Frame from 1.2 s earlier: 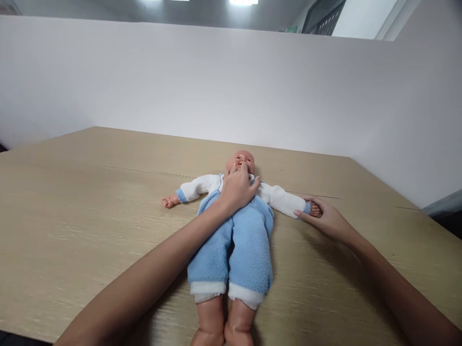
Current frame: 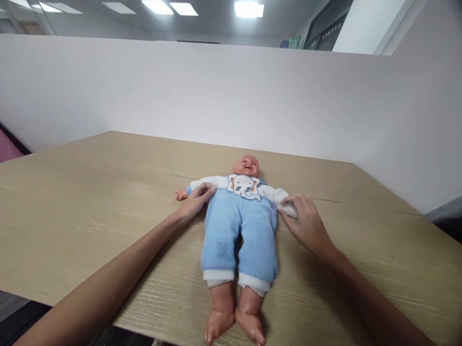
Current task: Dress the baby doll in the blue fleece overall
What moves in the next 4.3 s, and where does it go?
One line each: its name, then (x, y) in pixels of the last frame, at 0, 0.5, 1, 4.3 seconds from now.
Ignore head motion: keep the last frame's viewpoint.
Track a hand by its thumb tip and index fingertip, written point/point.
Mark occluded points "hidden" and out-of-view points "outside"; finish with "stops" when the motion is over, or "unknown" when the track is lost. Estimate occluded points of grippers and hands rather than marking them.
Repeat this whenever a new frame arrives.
left hand: (216, 188)/(215, 194) (273, 201)/(273, 183) (273, 192)/(274, 182) unknown
right hand: (278, 209)/(280, 205) (294, 211)/(300, 199) (277, 213)/(279, 197) (276, 211)/(272, 207)

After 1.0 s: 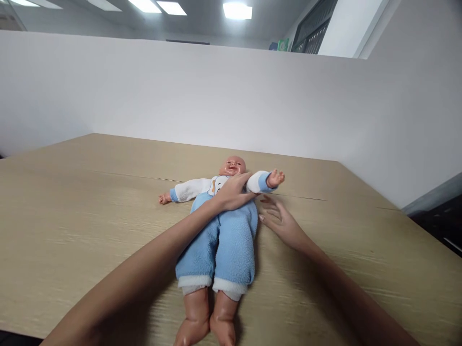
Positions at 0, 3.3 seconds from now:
right hand: (262, 214)/(265, 197) (261, 212)/(259, 208)

